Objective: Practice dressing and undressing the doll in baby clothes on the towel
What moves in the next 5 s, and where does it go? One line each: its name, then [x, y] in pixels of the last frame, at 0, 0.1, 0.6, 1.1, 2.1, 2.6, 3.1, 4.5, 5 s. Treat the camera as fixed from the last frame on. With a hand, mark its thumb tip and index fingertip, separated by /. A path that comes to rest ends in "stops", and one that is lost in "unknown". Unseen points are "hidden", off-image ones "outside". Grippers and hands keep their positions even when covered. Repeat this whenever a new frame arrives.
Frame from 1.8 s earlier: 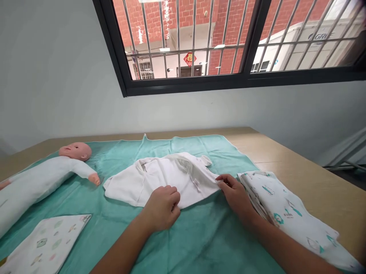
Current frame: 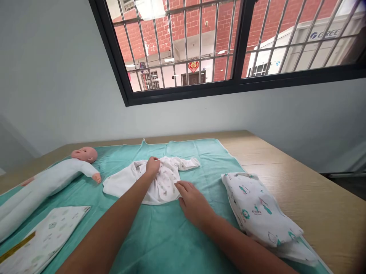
left hand: [160, 162]/[159, 159] [161, 163]/[159, 159] [159, 171]/[164, 161] [158, 170]/[164, 162] [162, 168]/[166, 164] [165, 170]/[167, 167] [162, 168]/[163, 166] [163, 169]/[167, 160] [176, 181]/[178, 170]
right hand: [183, 197]/[173, 188] [185, 196]/[176, 194] [177, 199]/[173, 203] [191, 161]/[195, 163] [171, 157]/[170, 153] [173, 156]/[168, 154] [171, 161]/[170, 162] [171, 154]/[170, 155] [168, 156]/[166, 154]

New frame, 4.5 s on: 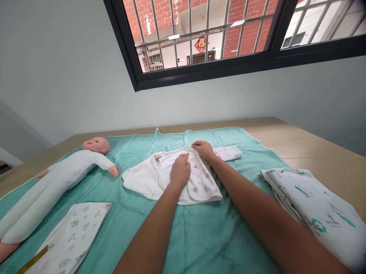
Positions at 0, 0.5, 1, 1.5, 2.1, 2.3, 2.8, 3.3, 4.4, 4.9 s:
white printed baby shirt: [176, 175] [177, 175] [178, 172] [179, 174] [178, 173] [179, 173] [180, 175] [177, 181] [188, 180] [187, 178]
left hand: [187, 163]/[190, 153] [207, 178]/[207, 166] [214, 200]/[219, 186] [211, 203]/[208, 205] [201, 186]/[203, 179] [195, 184]/[194, 175] [186, 180]/[190, 174] [143, 169]/[141, 167] [170, 171]/[172, 168] [149, 167]/[151, 169]
right hand: [193, 146]/[191, 148] [189, 148]/[186, 146] [192, 144]/[190, 145] [196, 145]/[194, 144] [199, 147]/[195, 146] [198, 146]/[195, 148] [197, 146]/[191, 143] [178, 159]/[176, 156] [170, 166]/[169, 162] [178, 152]/[180, 157]

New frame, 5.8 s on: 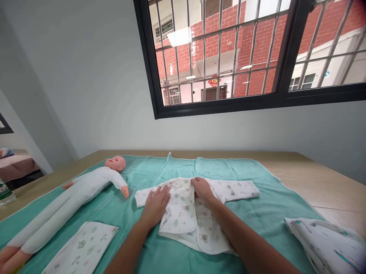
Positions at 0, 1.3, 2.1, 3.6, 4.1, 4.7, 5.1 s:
left hand: [169, 195]/[172, 188] [157, 224]/[166, 214] [160, 235]/[173, 221] [195, 255]/[202, 233] [199, 248]/[204, 234] [205, 247]/[205, 249] [149, 200]/[151, 194]
right hand: [191, 183]/[193, 187] [188, 188]/[188, 189] [187, 187]/[186, 185] [188, 184]/[186, 181] [191, 182]/[189, 182] [194, 176]/[194, 175] [199, 175]/[200, 173]

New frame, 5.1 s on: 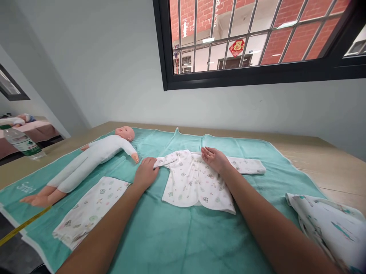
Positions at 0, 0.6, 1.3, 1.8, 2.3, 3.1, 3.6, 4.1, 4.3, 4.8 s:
left hand: [157, 166]/[159, 162] [150, 148]/[148, 146] [139, 151]/[141, 146] [171, 163]/[172, 158] [161, 158]/[161, 155] [153, 158]/[152, 157] [149, 148]/[149, 144] [185, 145]/[186, 143] [208, 155]/[213, 154] [195, 170]/[196, 164]
right hand: [207, 149]/[208, 147] [207, 148]/[208, 147] [205, 148]/[206, 147] [201, 152]/[201, 150] [202, 154]/[203, 149] [257, 166]/[261, 166] unknown

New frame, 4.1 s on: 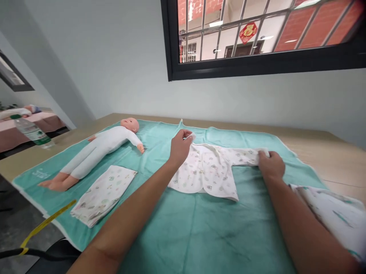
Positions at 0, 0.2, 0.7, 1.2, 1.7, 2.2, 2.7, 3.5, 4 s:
white printed baby shirt: [204, 169] [206, 172] [206, 170] [197, 170] [203, 171] [202, 171] [201, 179] [204, 179] [173, 181]
left hand: [192, 137]/[192, 135] [215, 146]/[219, 146] [201, 161]/[202, 156] [185, 155]/[187, 151] [194, 147]/[189, 143] [188, 158]/[190, 156] [181, 177]/[188, 181] [186, 168]/[182, 163] [149, 171]/[151, 172]

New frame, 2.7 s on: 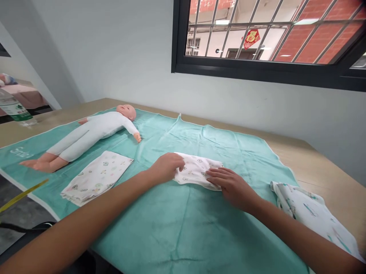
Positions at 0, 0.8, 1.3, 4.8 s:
white printed baby shirt: [197, 170] [199, 171] [175, 168] [96, 174]
left hand: [178, 167]/[185, 171] [183, 159]/[179, 155] [152, 157]/[151, 159] [69, 190]/[77, 182]
right hand: [222, 181]/[205, 179] [211, 164]/[216, 162] unknown

